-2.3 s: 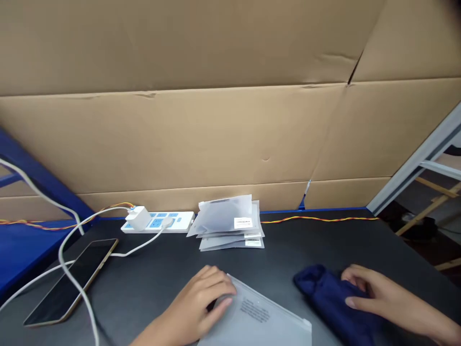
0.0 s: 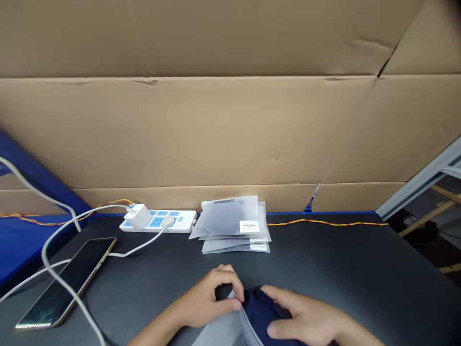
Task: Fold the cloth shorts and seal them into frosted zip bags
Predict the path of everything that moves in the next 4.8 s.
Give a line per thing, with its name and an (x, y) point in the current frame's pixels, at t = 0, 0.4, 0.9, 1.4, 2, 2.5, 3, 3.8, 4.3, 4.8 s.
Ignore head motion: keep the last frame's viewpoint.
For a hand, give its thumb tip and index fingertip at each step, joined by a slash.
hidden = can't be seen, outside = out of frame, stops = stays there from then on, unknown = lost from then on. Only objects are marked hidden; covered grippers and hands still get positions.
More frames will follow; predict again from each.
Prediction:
navy cloth shorts: (263, 313) (261, 316) (258, 326) (269, 337) hidden hidden hidden hidden hidden hidden
frosted zip bag: (230, 333) (225, 331) (214, 331) (222, 333) (256, 332) (256, 330) (251, 342) (331, 252) (333, 232) (333, 232)
left hand: (245, 307)/(242, 306) (239, 294)/(238, 296) (236, 285)/(235, 285) (238, 284)/(235, 286) (239, 292)/(234, 294) (230, 311)/(231, 312) (255, 323)/(250, 328) (240, 291)/(238, 300) (237, 283)/(235, 294) (238, 288)/(237, 294)
right hand: outside/(268, 329) (267, 333)/(264, 300) (262, 324)/(250, 318) (263, 310)/(249, 320) (280, 287)/(265, 338) (283, 291)/(275, 288) (250, 345)/(252, 314) (341, 227)/(343, 226) unknown

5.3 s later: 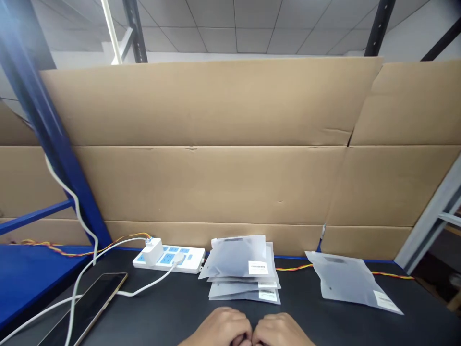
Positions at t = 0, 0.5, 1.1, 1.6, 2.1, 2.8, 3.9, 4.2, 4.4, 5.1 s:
frosted zip bag: (236, 258) (236, 258) (236, 258) (236, 258) (236, 258) (236, 258) outside outside outside outside
left hand: (255, 344)/outside (255, 344)/outside (253, 343)/outside (251, 343)/outside (246, 344)/outside (247, 344)/outside outside (244, 322)/(242, 321) (259, 344)/outside (236, 305)/(227, 318)
right hand: outside outside outside outside outside outside (290, 320)/(281, 328) outside/(288, 342) outside outside

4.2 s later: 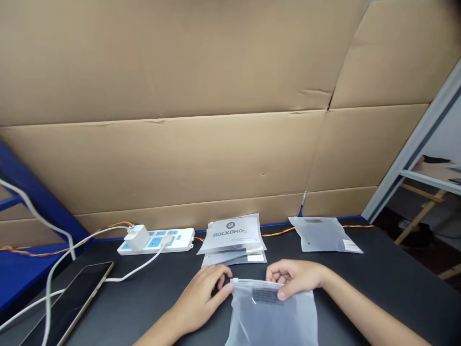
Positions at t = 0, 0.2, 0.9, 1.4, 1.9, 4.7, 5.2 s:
frosted zip bag: (274, 314) (282, 329) (251, 320) (245, 326) (276, 324) (119, 322) (119, 322)
navy cloth shorts: hidden hidden hidden hidden (271, 276) (259, 325) (267, 334)
left hand: (231, 283)/(231, 283) (246, 297)/(242, 311) (223, 272)/(216, 283) (230, 276)/(226, 287) (237, 296)/(233, 310) (203, 344)/(207, 319) unknown
right hand: (282, 306)/(271, 291) (263, 314)/(258, 304) (297, 316)/(294, 317) (265, 337)/(254, 310) (279, 282)/(278, 277) unknown

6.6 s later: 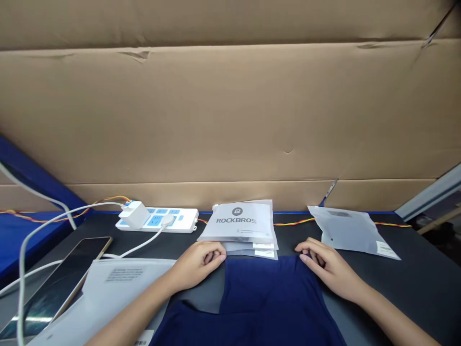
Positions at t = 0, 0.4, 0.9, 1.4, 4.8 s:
right hand: (301, 255)/(296, 255) (301, 255)/(297, 257) (307, 249)/(298, 256) (333, 236)/(301, 244) unknown

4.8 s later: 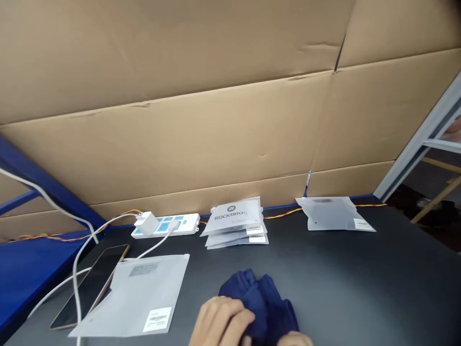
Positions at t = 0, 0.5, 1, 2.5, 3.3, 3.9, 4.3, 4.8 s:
frosted zip bag: (140, 295) (140, 296) (243, 297) (256, 309) (255, 316) (254, 333) (243, 317) (261, 326)
navy cloth shorts: hidden (311, 304) (304, 278) (289, 254) (271, 271) (285, 309) (262, 278) (270, 295)

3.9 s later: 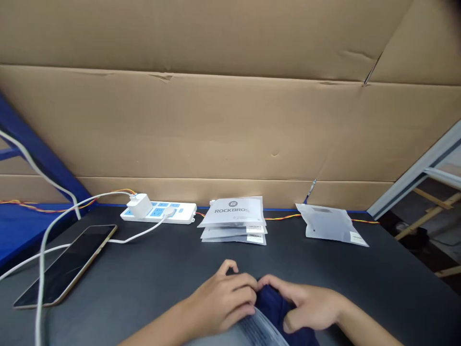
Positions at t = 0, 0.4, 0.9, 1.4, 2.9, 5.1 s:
frosted zip bag: (245, 334) (234, 316) (253, 328) (256, 330) (289, 297) (340, 220)
navy cloth shorts: (282, 312) (261, 278) (268, 296) (268, 324) (290, 305) hidden
left hand: (253, 307)/(253, 309) (236, 270)/(235, 274) (240, 297)/(251, 279) (244, 293)/(248, 293) (251, 289)/(240, 298) (262, 280)/(277, 272)
right hand: (290, 339)/(261, 297) (271, 293)/(265, 273) (277, 278)/(262, 286) (282, 290)/(269, 312) (298, 238)/(306, 250) (268, 223)/(263, 224)

